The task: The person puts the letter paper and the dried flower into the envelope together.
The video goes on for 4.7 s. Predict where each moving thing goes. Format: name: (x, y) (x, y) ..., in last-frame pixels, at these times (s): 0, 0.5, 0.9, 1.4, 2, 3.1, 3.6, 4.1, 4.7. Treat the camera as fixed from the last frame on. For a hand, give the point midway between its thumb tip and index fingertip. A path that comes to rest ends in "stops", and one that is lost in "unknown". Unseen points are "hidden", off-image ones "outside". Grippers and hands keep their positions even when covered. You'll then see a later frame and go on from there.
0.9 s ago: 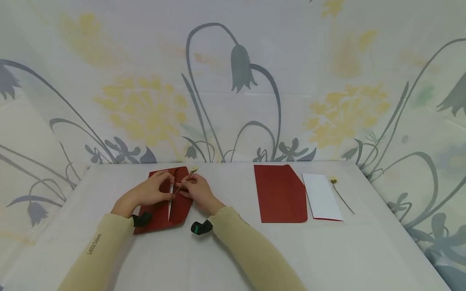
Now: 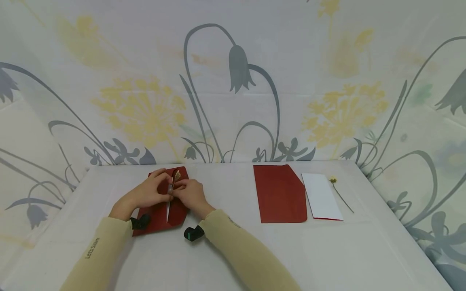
left hand: (175, 191) (174, 192) (175, 193) (175, 192) (177, 194) (183, 199) stops
right hand: (174, 188) (172, 191) (179, 186) (177, 184) (179, 186) (186, 185) (207, 183) (255, 187) (291, 191)

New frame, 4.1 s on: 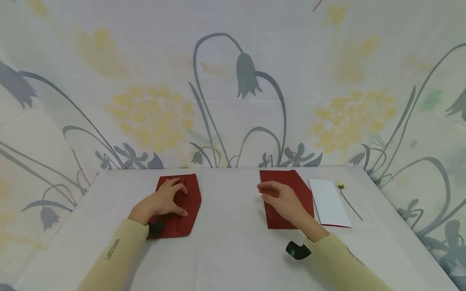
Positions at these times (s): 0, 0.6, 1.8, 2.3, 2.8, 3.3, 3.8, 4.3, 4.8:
red envelope: (287, 199) (287, 199) (287, 199) (281, 199) (279, 198) stops
left hand: (190, 203) (190, 203) (226, 201) (255, 202) (274, 203) (275, 204) (285, 203) stops
right hand: (262, 191) (298, 196) (300, 208) (293, 215) stops

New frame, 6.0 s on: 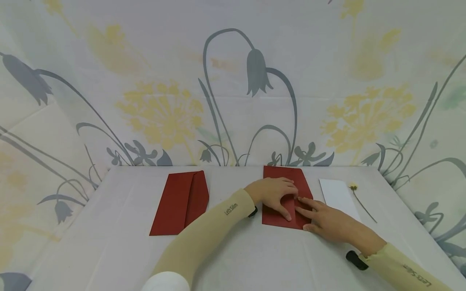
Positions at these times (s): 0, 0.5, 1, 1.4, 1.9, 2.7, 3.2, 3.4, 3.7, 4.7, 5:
right hand: (300, 218) (314, 206) (349, 200) (351, 201) (347, 199) (348, 200) (349, 201) (348, 200) (347, 201) (355, 198) (355, 195)

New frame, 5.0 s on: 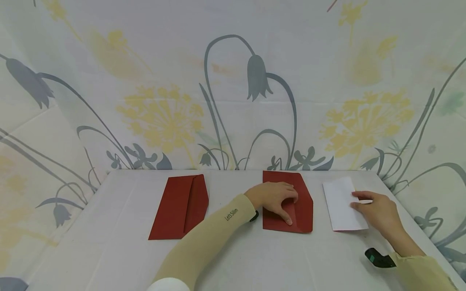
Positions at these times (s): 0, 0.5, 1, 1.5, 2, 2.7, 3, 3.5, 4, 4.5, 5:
folded white letter paper: (344, 205) (343, 201) (336, 198) (319, 197) (311, 202) (309, 206) (306, 204) (303, 202) stops
right hand: (354, 199) (352, 195) (345, 194) (329, 195) (321, 202) (317, 203) (315, 202) (309, 199) (303, 198) stops

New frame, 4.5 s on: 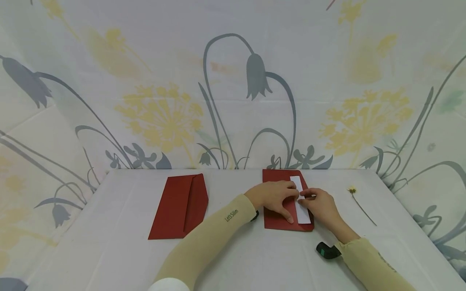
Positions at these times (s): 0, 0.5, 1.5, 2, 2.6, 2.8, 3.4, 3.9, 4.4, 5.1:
folded white letter paper: (300, 200) (299, 201) (298, 206) (298, 208) (299, 210) (299, 210) (298, 210) hidden hidden hidden
right hand: (302, 197) (303, 196) (301, 195) (301, 198) (304, 205) (304, 207) (301, 211) (299, 210) (311, 210) (357, 196)

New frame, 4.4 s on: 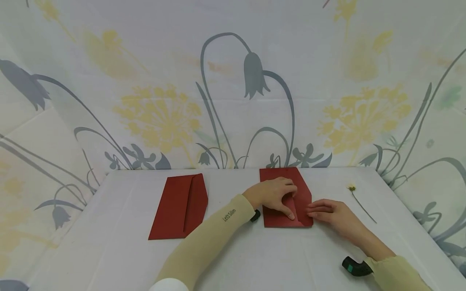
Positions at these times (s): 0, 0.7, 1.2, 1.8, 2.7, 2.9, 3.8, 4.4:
dried yellow flower: (360, 205) (360, 205) (360, 204) (360, 204) (351, 202) (351, 202) (352, 195) (325, 194)
right hand: (311, 208) (357, 194) (362, 199) (358, 204) (360, 206) (360, 205) (353, 199) (327, 199)

